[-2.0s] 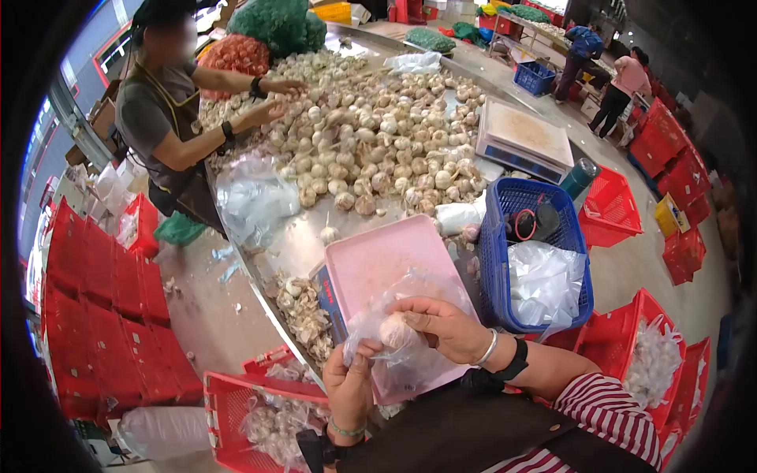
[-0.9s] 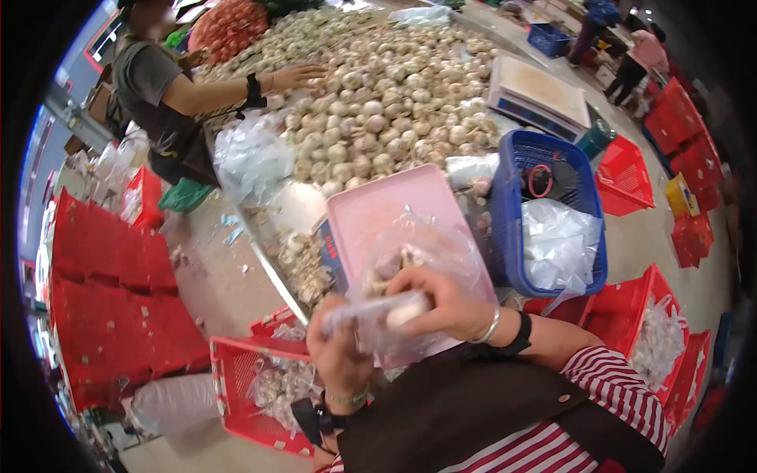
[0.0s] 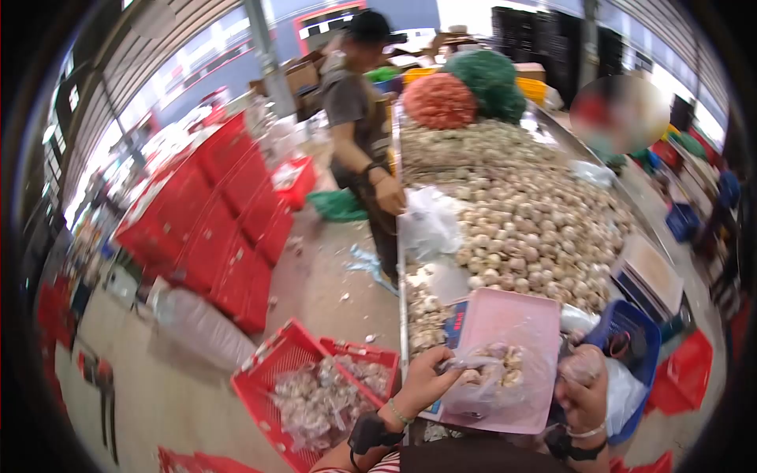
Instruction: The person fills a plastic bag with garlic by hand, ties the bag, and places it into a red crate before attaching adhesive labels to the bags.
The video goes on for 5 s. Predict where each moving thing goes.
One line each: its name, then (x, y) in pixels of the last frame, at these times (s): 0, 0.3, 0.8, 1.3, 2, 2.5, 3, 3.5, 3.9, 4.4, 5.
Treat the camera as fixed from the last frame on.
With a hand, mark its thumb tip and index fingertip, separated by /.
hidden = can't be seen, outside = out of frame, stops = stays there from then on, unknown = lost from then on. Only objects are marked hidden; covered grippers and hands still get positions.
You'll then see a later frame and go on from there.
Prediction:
clear plastic bag of garlic: (494, 372) (463, 382) (442, 389) (444, 381) (480, 377) (510, 364) (521, 359) (502, 386) (481, 395) (554, 400) (536, 391)
large garlic bulb: (581, 367) (513, 368) hidden hidden hidden hidden hidden hidden hidden hidden hidden
white garlic bulb: hidden hidden hidden hidden hidden hidden hidden (471, 383) (442, 407) (551, 395) (511, 378)
left hand: (459, 368)/(452, 362) (421, 379)/(419, 375) (414, 379)/(423, 371) (417, 381)/(427, 374) (417, 379)/(417, 372) (435, 385)/(438, 363) (455, 422)/(451, 389) (444, 416)/(452, 388) (398, 412)/(409, 382) (498, 368)/(527, 320) (536, 343)/(572, 283)
right hand: (564, 391)/(578, 352) (518, 381)/(512, 347) (257, 386)/(245, 380) (225, 203)/(200, 204) (537, 385)/(522, 372) (604, 280)/(602, 275) (584, 294)/(585, 287) (501, 392)/(484, 369) (584, 360)/(577, 354) (588, 362)/(589, 356) (547, 420)/(547, 413)

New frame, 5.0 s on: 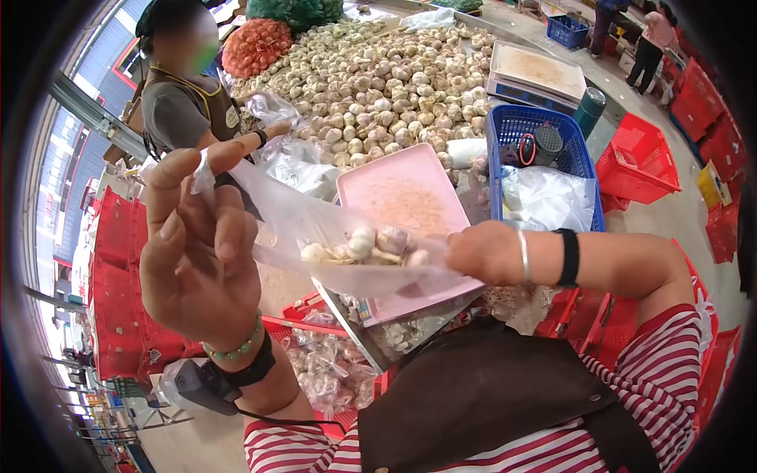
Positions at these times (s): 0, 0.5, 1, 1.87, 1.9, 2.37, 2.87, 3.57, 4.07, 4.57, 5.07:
clear plastic bag of garlic: (367, 251) (410, 225) (391, 254) (398, 233) (397, 232) (434, 208) (389, 249) (398, 248) outside hidden hidden
left hand: (161, 224)/(190, 135) (302, 243)/(306, 200) (405, 217)/(407, 209) (315, 234)/(315, 244) (314, 233)/(315, 240) (397, 208)/(398, 194) (325, 232)/(325, 227) (346, 201)/(349, 206) unknown
right hand: (470, 267)/(465, 259) (477, 172)/(479, 181) (400, 238)/(390, 162) (457, 198)/(451, 175) (457, 194)/(452, 167) (416, 260)/(390, 211) (426, 247)/(422, 233) (458, 214)/(459, 209) unknown

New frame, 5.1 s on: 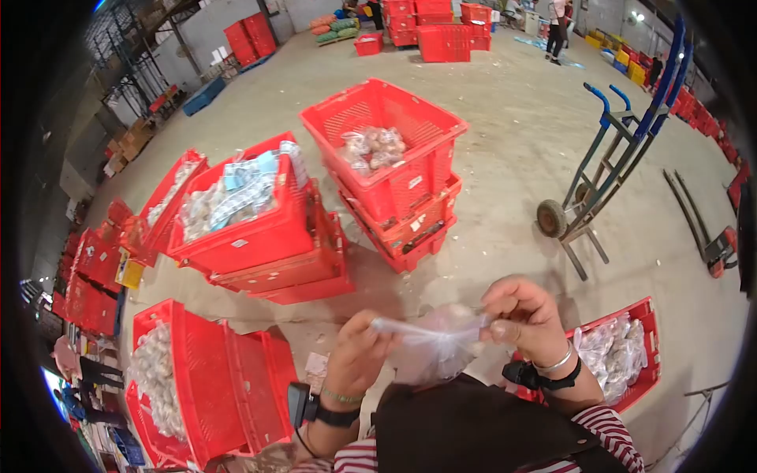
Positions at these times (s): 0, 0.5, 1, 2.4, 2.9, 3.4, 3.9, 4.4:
clear plastic bag of garlic: (435, 345) (489, 136) (504, 79) (353, 84) hidden hidden hidden hidden
labeled bag of garlic: hidden (361, 142) (361, 142) (361, 142) (353, 146) (362, 132) (390, 89) (400, 95)
left hand: (370, 330)/(376, 330) (463, 134)/(464, 139) (480, 91)/(483, 95) (398, 105)/(398, 110) (396, 99)/(396, 101) (400, 108)/(399, 111) (385, 66)/(376, 80) (391, 76)/(385, 87)
right hand: (496, 320)/(491, 295) (568, 134)/(565, 132) (528, 66)/(526, 67) (347, 82)/(343, 82) (364, 128)/(363, 133) (363, 107)/(362, 109) (363, 65)/(363, 73) (376, 68)/(381, 81)

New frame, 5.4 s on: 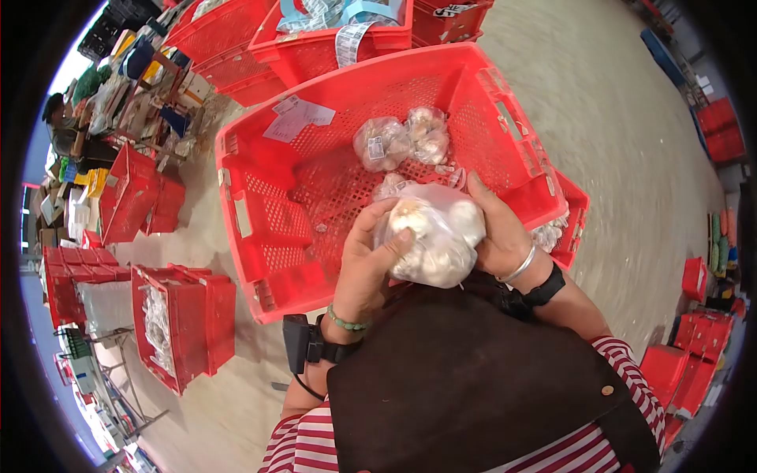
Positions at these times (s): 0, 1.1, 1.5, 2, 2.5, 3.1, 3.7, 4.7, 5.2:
labeled bag of garlic: (382, 143) (382, 143) (379, 145) (391, 167) (457, 242) (449, 231) (435, 213) hidden hidden
left hand: (406, 231)/(398, 199) (341, 246)/(329, 245) (332, 246)/(322, 249) (326, 227)/(319, 219) (429, 254)/(431, 194) (446, 260)/(431, 188) (396, 202)/(399, 181) (363, 243)/(352, 236) (349, 235)/(342, 234)
right hand: (465, 181)/(428, 187) (403, 152)/(384, 139) (389, 158)/(375, 153) (385, 131)/(374, 132) (490, 160)/(462, 169) (511, 185)/(463, 156) (468, 193)/(447, 180) (547, 123)/(549, 99) (431, 158)/(421, 147)

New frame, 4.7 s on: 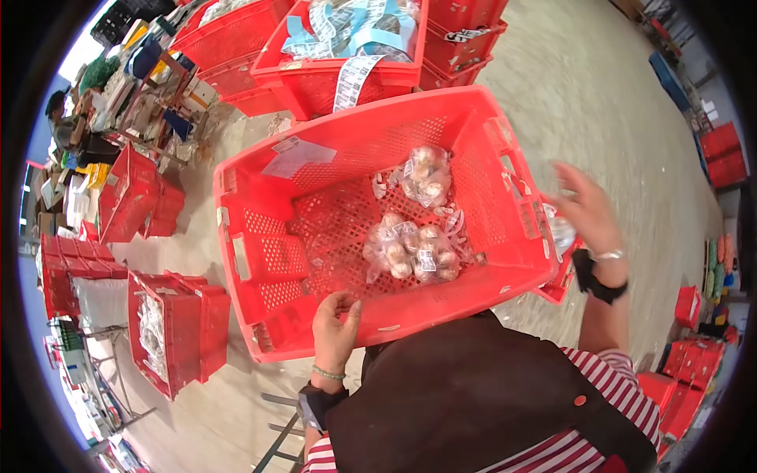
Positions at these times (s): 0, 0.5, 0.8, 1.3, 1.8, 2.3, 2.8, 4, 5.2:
labeled bag of garlic: (426, 176) (423, 175) (415, 183) (414, 328) (425, 334) (398, 326) (391, 303) (579, 252) hidden
left hand: (357, 303)/(347, 294) (344, 295)/(338, 294) (347, 297)/(341, 296) (358, 334)/(385, 286) (419, 353)/(406, 302) (349, 313)/(377, 285) (358, 312)/(372, 283) (385, 292)/(386, 292) (382, 306)/(373, 305)
right hand: (550, 199)/(557, 170) (430, 201)/(421, 188) (414, 189)/(412, 179) (484, 294)/(460, 262) (474, 289)/(446, 268) (454, 301)/(423, 271) (455, 289)/(426, 255) (590, 248)/(601, 239) (434, 256)/(430, 240)

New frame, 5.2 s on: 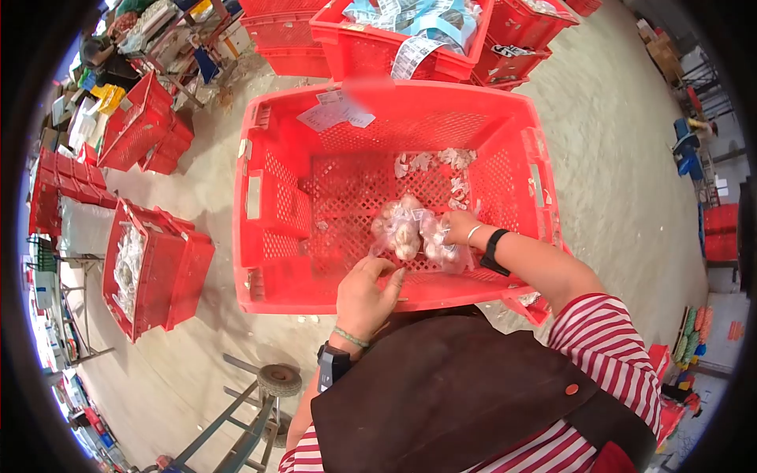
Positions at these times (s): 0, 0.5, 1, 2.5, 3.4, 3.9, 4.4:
labeled bag of garlic: (446, 242) (458, 273) (463, 303) (457, 270) hidden hidden hidden
labeled bag of garlic: (400, 228) (400, 228) (400, 228) hidden (398, 228) (405, 235) (462, 263)
left hand: (401, 273)/(391, 270) (413, 259)/(443, 238) (481, 311)/(475, 255) (457, 272)/(455, 241) (372, 270)/(361, 264) (360, 259)/(346, 243) (412, 264)/(450, 236)
right hand: (446, 243)/(444, 227) (517, 284)/(507, 241) (516, 315)/(496, 257) (503, 265)/(496, 227) (408, 244)/(402, 237) (419, 244)/(407, 223) (532, 219)/(501, 223)

